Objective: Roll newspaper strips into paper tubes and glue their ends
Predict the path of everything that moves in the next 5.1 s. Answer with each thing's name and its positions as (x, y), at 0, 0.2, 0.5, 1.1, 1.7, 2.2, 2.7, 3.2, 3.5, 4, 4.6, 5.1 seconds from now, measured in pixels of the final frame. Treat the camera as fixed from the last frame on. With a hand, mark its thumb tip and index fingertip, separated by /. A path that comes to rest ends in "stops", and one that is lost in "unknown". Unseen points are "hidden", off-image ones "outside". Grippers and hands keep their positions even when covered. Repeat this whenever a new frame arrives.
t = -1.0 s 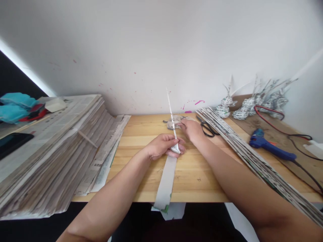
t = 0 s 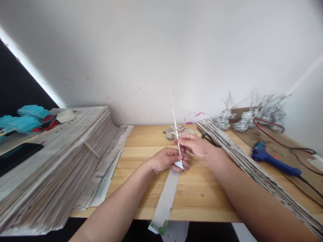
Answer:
newspaper strip rolled into a thin tube: (180, 151) (181, 150) (180, 150) (181, 154) (179, 150) (177, 145) (181, 142) (184, 135) (181, 133) (179, 134) stops
left hand: (185, 158)/(189, 160) (186, 158)/(189, 160) (186, 159)/(189, 160) (188, 162)/(190, 163) (186, 159)/(182, 158) (182, 155)/(177, 140) (180, 158)/(178, 146) (138, 132)/(141, 126) (169, 139)/(168, 139) (174, 138)/(172, 138) stops
right hand: (177, 140)/(174, 144) (177, 139)/(179, 144) (177, 142)/(177, 145) (176, 140)/(177, 143) (177, 141)/(180, 141) (175, 150)/(177, 149) (177, 138)/(181, 138) (186, 127)/(191, 130) (181, 129)/(186, 132) (174, 133)/(178, 134) (174, 137)/(177, 134) (174, 138)/(176, 135)

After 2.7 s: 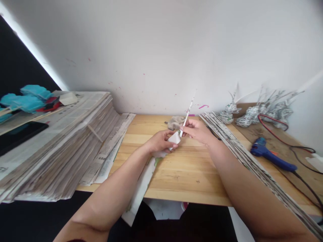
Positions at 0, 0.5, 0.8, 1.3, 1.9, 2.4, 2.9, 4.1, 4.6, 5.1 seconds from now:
newspaper strip rolled into a thin tube: (182, 132) (186, 126) (183, 124) (181, 124) stops
left hand: (180, 147)/(179, 136) (140, 120)/(143, 114) (171, 129)/(170, 128) (175, 128)/(174, 128) (177, 128)/(175, 125) (177, 129)/(175, 126) (176, 129)/(176, 127) (175, 131)/(175, 127) (174, 131)/(174, 128) (178, 130)/(176, 126)
right hand: (179, 128)/(182, 128) (188, 118)/(193, 121) (183, 119)/(187, 123) (176, 123)/(180, 124) (176, 126)/(179, 124) (176, 128)/(178, 125) (176, 128)/(179, 125) (176, 130)/(177, 126) (176, 130)/(178, 127) (179, 128)/(181, 125)

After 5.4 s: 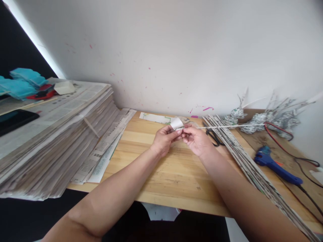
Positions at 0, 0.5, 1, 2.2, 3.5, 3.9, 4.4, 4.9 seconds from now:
left hand: (183, 132)/(180, 127) (182, 130)/(179, 128) (182, 131)/(177, 126) (180, 129)/(176, 129) (178, 127)/(169, 125) (179, 126)/(177, 127) (173, 123)/(170, 126) (174, 125)/(171, 126)
right hand: (183, 130)/(185, 126) (182, 131)/(184, 127) (182, 130)/(184, 127) (182, 129)/(184, 127) (179, 129)/(183, 128) (180, 128)/(183, 128) (171, 135)/(174, 139) (183, 130)/(176, 127)

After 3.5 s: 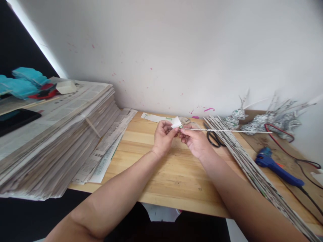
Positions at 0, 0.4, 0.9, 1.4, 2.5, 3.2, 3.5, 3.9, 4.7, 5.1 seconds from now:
newspaper strip rolled into a thin tube: (187, 129) (188, 128) (184, 127) (185, 128) (189, 137) (190, 138) (190, 139) (191, 140) (195, 142) (192, 140)
left hand: (180, 127)/(170, 125) (180, 127)/(179, 128) (175, 124)/(171, 127) (175, 125)/(173, 126) (179, 134)/(178, 129) (181, 134)/(179, 129) (181, 134)/(179, 129) (183, 134)/(181, 128) (188, 137)/(184, 130) (183, 135)/(181, 130)
right hand: (180, 130)/(185, 129) (181, 129)/(185, 128) (173, 136)/(176, 140) (184, 131)/(177, 128) (186, 137)/(180, 135) (186, 137)/(182, 137) (186, 138)/(183, 137) (186, 138)/(184, 136) (187, 138)/(186, 139) (185, 137)/(182, 137)

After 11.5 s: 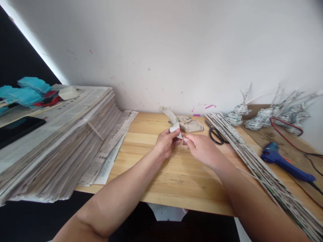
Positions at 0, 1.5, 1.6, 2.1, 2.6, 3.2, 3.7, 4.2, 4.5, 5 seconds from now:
newspaper strip rolled into a thin tube: (197, 146) (203, 155) (203, 155) (205, 158) (201, 149) stops
left hand: (180, 129)/(179, 130) (180, 131)/(179, 131) (180, 131)/(179, 131) (180, 131)/(180, 130) (176, 127)/(176, 127) (175, 127)/(175, 126) stops
right hand: (185, 139)/(186, 145) (189, 129)/(188, 131) (186, 129)/(190, 128) (189, 125)/(194, 125) (181, 141)/(179, 132) (182, 138)/(183, 140) (183, 138)/(183, 142) (181, 139)/(182, 141) (180, 139)/(182, 141) (182, 138)/(183, 143)

